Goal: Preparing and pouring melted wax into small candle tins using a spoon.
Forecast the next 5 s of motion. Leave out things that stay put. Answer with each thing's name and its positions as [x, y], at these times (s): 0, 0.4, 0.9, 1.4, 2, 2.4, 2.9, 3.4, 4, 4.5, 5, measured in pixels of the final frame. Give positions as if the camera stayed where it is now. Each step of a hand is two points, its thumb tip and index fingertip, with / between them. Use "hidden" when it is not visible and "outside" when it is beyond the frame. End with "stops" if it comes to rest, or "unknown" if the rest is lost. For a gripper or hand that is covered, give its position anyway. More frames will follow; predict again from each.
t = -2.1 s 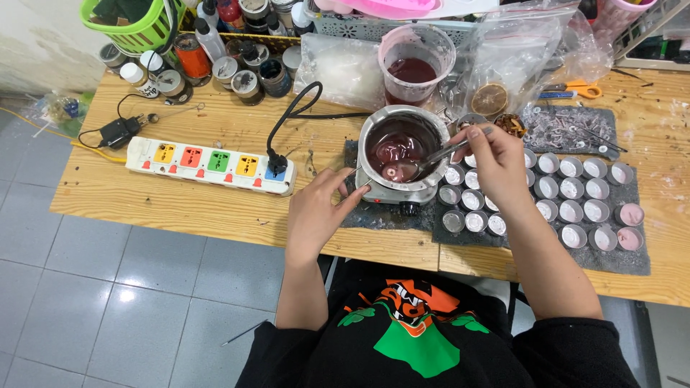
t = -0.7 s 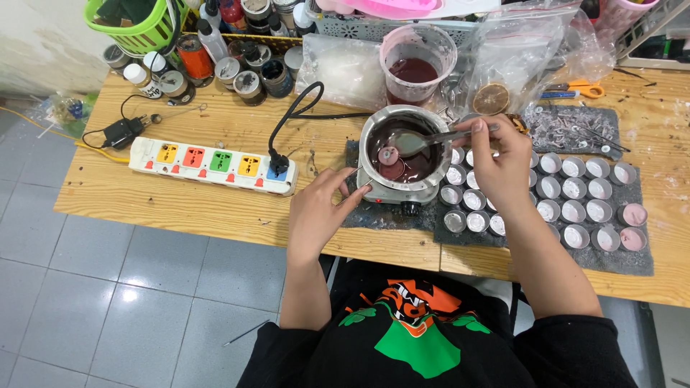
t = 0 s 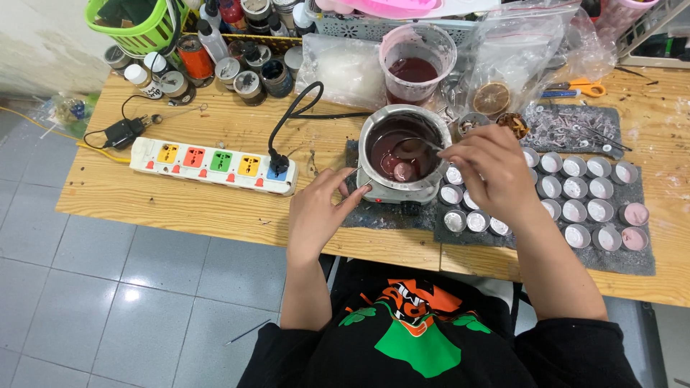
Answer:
metal spoon: [433, 148] [429, 149] [427, 155] [438, 151] [438, 141] [437, 154] [431, 156] [451, 159] stops
metal tweezers: [605, 138] [605, 138] [605, 138] [605, 138] [605, 138] [605, 138] [605, 138] hidden hidden [448, 134] [438, 132]
small round candle tin: [403, 171] [421, 163] [416, 152] [401, 142] [393, 169] [395, 169] [390, 154] [404, 152] stops
right hand: [449, 157]/[446, 153] [440, 163]/[432, 155] [437, 165]/[432, 158] [454, 147]/[450, 148] [480, 130]/[464, 133] [458, 148]/[453, 150] [456, 145]/[448, 144] [617, 142]/[617, 132] [606, 134]/[618, 129] [472, 140]/[470, 124] [435, 143]/[442, 141]

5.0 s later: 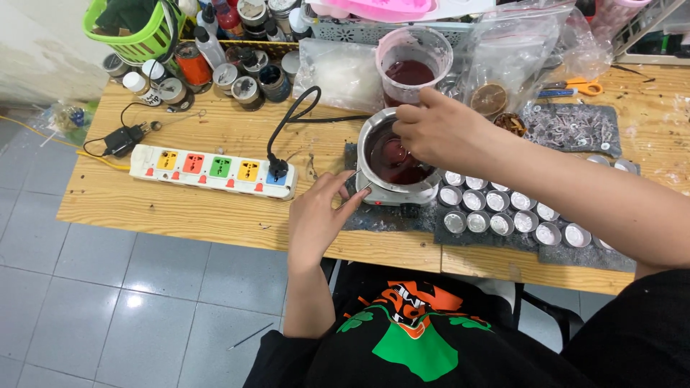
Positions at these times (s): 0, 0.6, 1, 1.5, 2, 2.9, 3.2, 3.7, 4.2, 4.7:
metal tweezers: [427, 137] [418, 135] [417, 140] [416, 149] [411, 152] [411, 146] [413, 145] [422, 140] [427, 134] [424, 128]
right hand: [426, 147]/[433, 145] [456, 140]/[444, 127] [448, 147]/[445, 140] [444, 149]/[438, 138] [424, 150]/[425, 144] [424, 148]/[421, 138] [424, 145]/[422, 139] [434, 144]/[431, 134] [441, 135]/[439, 131] [435, 130]/[437, 126]

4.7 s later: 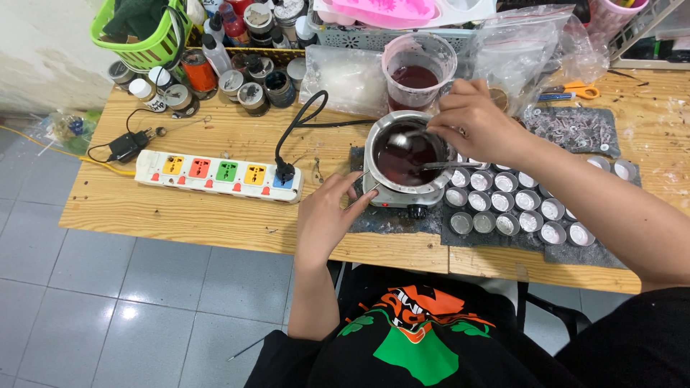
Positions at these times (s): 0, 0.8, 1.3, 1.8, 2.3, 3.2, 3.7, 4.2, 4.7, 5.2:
metal tweezers: [423, 131] [437, 135] [423, 146] [427, 143] [438, 146] [433, 148] [408, 140] [407, 153] [413, 152] [409, 159]
small round candle tin: [400, 141] [405, 142] [388, 149] [399, 165] [399, 165] [399, 165] [399, 165] [399, 165] [399, 165] [395, 173]
right hand: [434, 134]/[436, 130] [449, 143]/[455, 132] [433, 154]/[433, 140] [436, 148]/[441, 134] [474, 157]/[471, 138] [471, 138]/[469, 122] [411, 150]/[406, 137] [411, 151]/[430, 139] [419, 147]/[441, 139] [413, 155]/[428, 147]

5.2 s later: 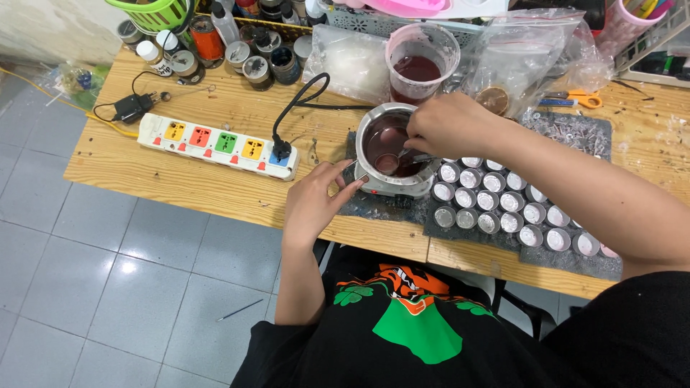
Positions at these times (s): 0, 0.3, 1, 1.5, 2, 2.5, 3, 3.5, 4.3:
metal tweezers: [405, 151] [433, 132] [463, 139] [466, 143] [470, 144] [472, 143] [540, 124] [669, 196] [665, 199]
small round candle tin: [387, 164] [410, 147] [431, 141] [437, 147] [439, 147] [441, 143] [490, 115] [636, 197] [624, 187]
left hand: [360, 186]/[350, 162] [361, 185]/[350, 162] [361, 185]/[351, 162] [361, 185]/[351, 161] [362, 185]/[350, 161] [363, 186]/[347, 163] [362, 189]/[338, 156] [361, 194]/[347, 164] [356, 197]/[342, 169]
right hand: [410, 148]/[426, 141] [443, 132]/[459, 127] [476, 144]/[482, 141] [479, 148]/[486, 146] [482, 150]/[487, 147] [485, 149]/[489, 146] [547, 124]/[551, 130] [687, 198]/outside [658, 203]/[679, 214]

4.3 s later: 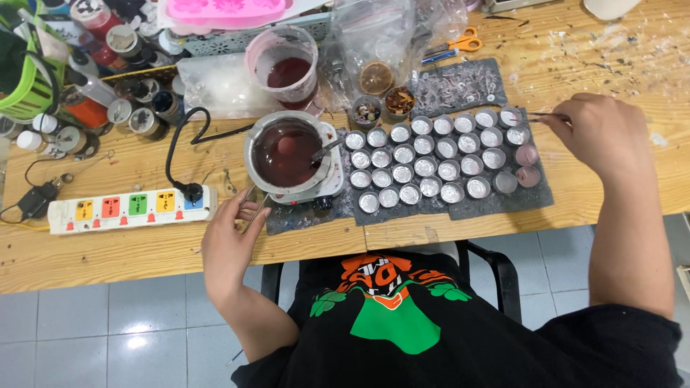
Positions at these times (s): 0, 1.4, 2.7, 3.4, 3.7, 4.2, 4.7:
metal spoon: [328, 148] [328, 148] [309, 142] [317, 147] [305, 130] [311, 145] [317, 157]
metal tweezers: [546, 116] [418, 158] [398, 170] stops
small round candle tin: [510, 117] [492, 120] stops
wick tab with pink wax: [286, 145] [286, 145] [284, 155] [286, 168] [280, 176] [285, 169] [285, 166]
right hand: [543, 122]/[563, 125] [414, 151]/[419, 141] [347, 133]/[338, 133] [349, 122]/[337, 132] [335, 133]/[334, 137] [332, 134]/[323, 137] [342, 135]/[333, 145]

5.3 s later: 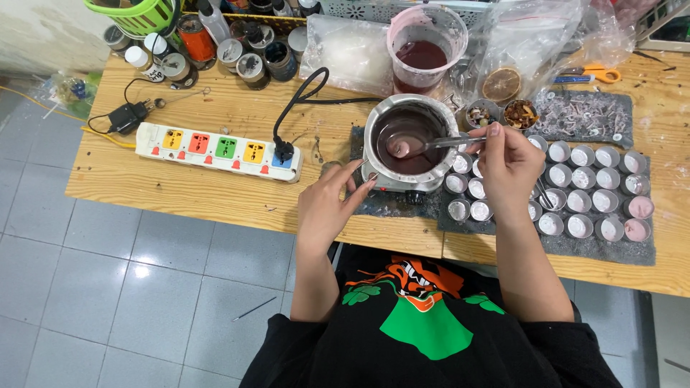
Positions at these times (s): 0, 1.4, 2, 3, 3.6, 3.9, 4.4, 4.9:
metal spoon: [440, 142] [427, 93] [423, 89] [420, 87] [414, 91] [405, 90] [407, 97] [407, 97]
metal tweezers: [542, 192] [542, 192] [558, 131] [482, 134] [504, 129] [492, 129] [568, 133] outside
wick tab with pink wax: [400, 149] [407, 136] [409, 133] [422, 129] [433, 124] [426, 125] [489, 113] [683, 123]
left hand: [372, 185]/[361, 162] [438, 75]/[436, 78] [434, 72]/[433, 73] [429, 74]/[423, 74] [415, 91]/[403, 89] [404, 94]/[394, 90] [393, 111]/[386, 91] [372, 192]/[349, 162]
right hand: [494, 126]/[474, 133] [531, 134]/[550, 129] [548, 148]/[555, 137] [481, 136]/[482, 132] [491, 126]/[489, 126] [487, 127]/[484, 128] [544, 134]/[540, 133] outside

